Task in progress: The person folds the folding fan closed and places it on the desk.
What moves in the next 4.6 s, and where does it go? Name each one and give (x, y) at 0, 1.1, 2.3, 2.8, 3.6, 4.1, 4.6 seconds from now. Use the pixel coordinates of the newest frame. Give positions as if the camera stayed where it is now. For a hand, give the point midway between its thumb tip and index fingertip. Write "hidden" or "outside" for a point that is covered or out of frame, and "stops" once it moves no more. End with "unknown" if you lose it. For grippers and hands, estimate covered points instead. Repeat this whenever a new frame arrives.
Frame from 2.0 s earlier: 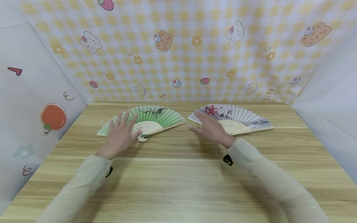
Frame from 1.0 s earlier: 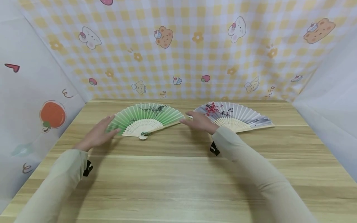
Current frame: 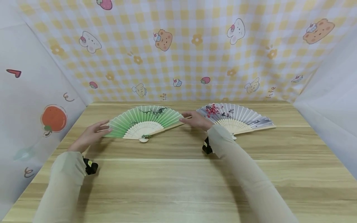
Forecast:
left hand: (105, 124) (99, 128) (101, 132) stops

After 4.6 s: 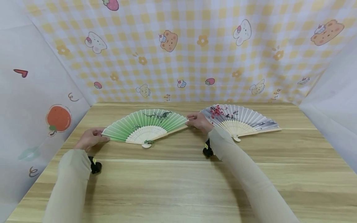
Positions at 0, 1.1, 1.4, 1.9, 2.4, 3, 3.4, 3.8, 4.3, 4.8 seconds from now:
green folding fan: (146, 126) (148, 127) (148, 127) (150, 125) (152, 123) (155, 121) (157, 120) (161, 119) (166, 118) (170, 118)
left hand: (104, 136) (106, 133) (106, 132) (105, 129) (108, 128) (109, 126) (109, 127) (111, 126) (115, 126) (117, 125)
right hand: (184, 120) (184, 121) (184, 121) (187, 121) (191, 121) (196, 119) (200, 118) (204, 118) (212, 120) (219, 120)

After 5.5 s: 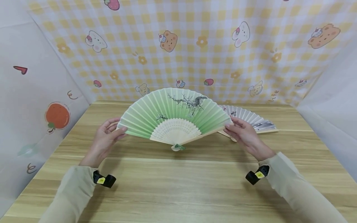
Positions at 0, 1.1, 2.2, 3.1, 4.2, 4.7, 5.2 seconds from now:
green folding fan: (176, 117) (183, 119) (187, 123) (189, 129) (192, 136) (193, 139) (194, 141)
left hand: (120, 124) (128, 125) (133, 124) (140, 125) (148, 127) (151, 128) (154, 129)
right hand: (226, 122) (234, 121) (237, 121) (235, 120) (231, 120) stops

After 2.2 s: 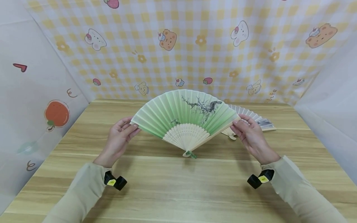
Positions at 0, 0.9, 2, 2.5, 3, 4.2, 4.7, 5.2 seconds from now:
green folding fan: (186, 121) (188, 127) (191, 134) (192, 137) (193, 139) (196, 144) stops
left hand: (133, 122) (140, 123) (147, 125) (151, 126) (154, 127) (161, 128) (165, 128) (167, 128)
right hand: (236, 119) (233, 119) (230, 118) (228, 119) (228, 119) (225, 121) (222, 121) (219, 122)

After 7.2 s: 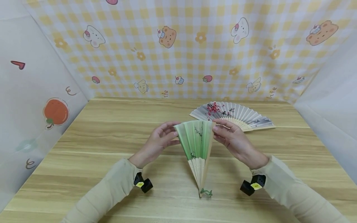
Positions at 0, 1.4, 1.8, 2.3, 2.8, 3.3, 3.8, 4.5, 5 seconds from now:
green folding fan: (196, 152) (196, 157) (197, 158) (197, 159) (196, 158) (197, 160) stops
left hand: (176, 129) (184, 131) (186, 132) (187, 132) (186, 132) (189, 133) (191, 133) stops
right hand: (213, 125) (206, 128) (205, 129) (201, 131) (202, 132) (200, 133) stops

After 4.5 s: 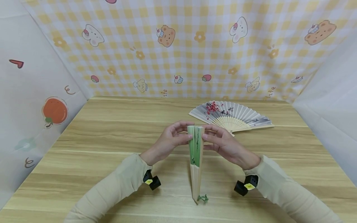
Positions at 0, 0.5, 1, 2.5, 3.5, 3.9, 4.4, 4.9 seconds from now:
green folding fan: (195, 159) (195, 160) (188, 161) (157, 141) stops
left hand: (190, 130) (191, 131) (184, 131) (153, 115) (152, 120) stops
right hand: (199, 133) (198, 133) (191, 131) (158, 117) (158, 120) stops

